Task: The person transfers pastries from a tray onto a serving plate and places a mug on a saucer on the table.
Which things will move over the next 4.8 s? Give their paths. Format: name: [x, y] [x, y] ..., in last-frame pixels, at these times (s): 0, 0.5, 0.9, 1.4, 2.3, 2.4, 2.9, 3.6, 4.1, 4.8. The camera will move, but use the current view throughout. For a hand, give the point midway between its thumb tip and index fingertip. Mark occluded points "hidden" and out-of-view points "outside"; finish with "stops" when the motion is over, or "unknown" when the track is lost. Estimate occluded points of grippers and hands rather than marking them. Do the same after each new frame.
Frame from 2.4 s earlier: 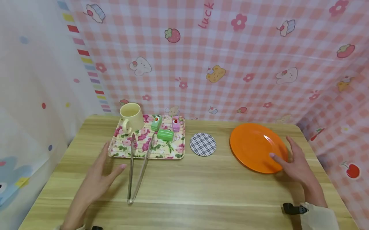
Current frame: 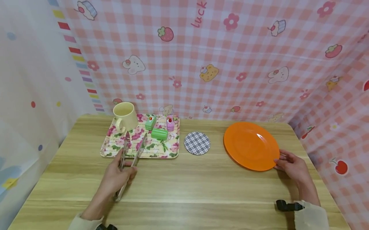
metal tongs: [135, 160] [134, 161] [133, 158] [135, 154] [138, 146] [138, 146] [140, 143] [141, 142] [141, 140] [138, 139]
left hand: [131, 155] [130, 154] [131, 150] [131, 146] [135, 138] [135, 137] [138, 136] [140, 137] stops

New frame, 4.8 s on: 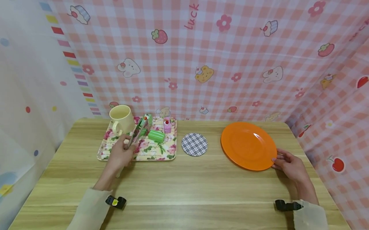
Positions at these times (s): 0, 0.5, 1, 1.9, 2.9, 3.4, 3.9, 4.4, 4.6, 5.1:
metal tongs: [135, 141] [134, 142] [138, 143] [154, 149] [174, 152] [183, 154] [191, 156] [199, 157] [200, 156] [203, 154]
green cake slice with red topping: [146, 121] [147, 120] [152, 120] [170, 125] [192, 129] [200, 132] [209, 137] [216, 139] [217, 138] [220, 137]
left hand: [137, 140] [137, 142] [141, 143] [157, 149] [177, 151] [184, 154] [191, 157] [198, 157] [199, 156] [202, 154]

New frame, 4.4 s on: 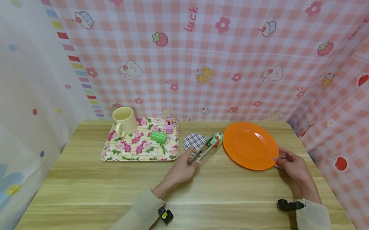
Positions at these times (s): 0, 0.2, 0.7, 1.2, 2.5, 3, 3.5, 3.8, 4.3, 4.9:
metal tongs: [201, 157] [202, 156] [205, 154] [210, 152] [225, 148] [227, 153] [225, 154] [222, 155] [216, 158] [204, 160]
green cake slice with red topping: [217, 139] [218, 138] [221, 137] [227, 135] [239, 134] stops
left hand: [199, 157] [200, 156] [203, 154] [209, 151] [224, 146] [224, 149] [221, 149] [218, 150] [211, 152] [201, 153]

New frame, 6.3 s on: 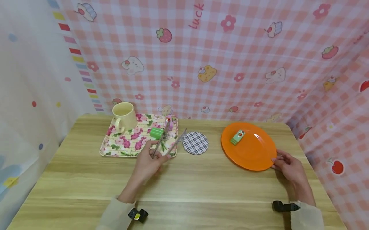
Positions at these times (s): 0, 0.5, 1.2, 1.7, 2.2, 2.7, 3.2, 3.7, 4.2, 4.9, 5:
metal tongs: [168, 153] [158, 153] [153, 152] [153, 152] [152, 152] [151, 152] [154, 150] [158, 151] [165, 155] [173, 156] [174, 156]
green striped rectangular pastry: [157, 134] [157, 134] [157, 134] [157, 134] [157, 133] [157, 133] [160, 131] [165, 131] [174, 134] [183, 134] [184, 135]
left hand: [165, 147] [155, 147] [149, 147] [149, 147] [150, 148] [150, 148] [152, 147] [156, 149] [164, 152] [172, 152] [172, 152]

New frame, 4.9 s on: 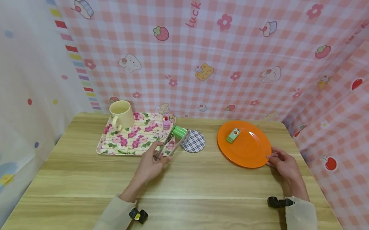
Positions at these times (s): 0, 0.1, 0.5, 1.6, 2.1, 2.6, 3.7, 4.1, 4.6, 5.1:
metal tongs: [171, 154] [171, 154] [178, 154] [197, 152] [207, 152] [216, 152] [236, 152] [241, 151] [244, 151] [246, 150]
green striped rectangular pastry: [180, 132] [181, 133] [188, 132] [210, 129] [220, 130] [229, 132] [249, 135] [252, 134] [254, 136] [254, 136]
left hand: [169, 150] [169, 150] [176, 150] [196, 145] [205, 146] [213, 146] [232, 146] [237, 145] [240, 145] [242, 144]

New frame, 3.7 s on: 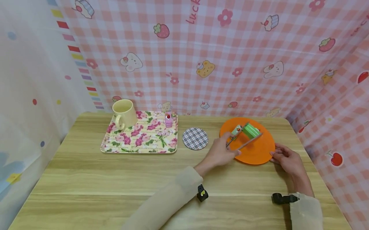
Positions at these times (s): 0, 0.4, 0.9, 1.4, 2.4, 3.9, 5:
metal tongs: [239, 149] [243, 148] [247, 148] [249, 147] [250, 147] [251, 146] [241, 153]
left hand: [235, 143] [239, 142] [243, 142] [245, 141] [244, 140] [245, 139] [237, 149]

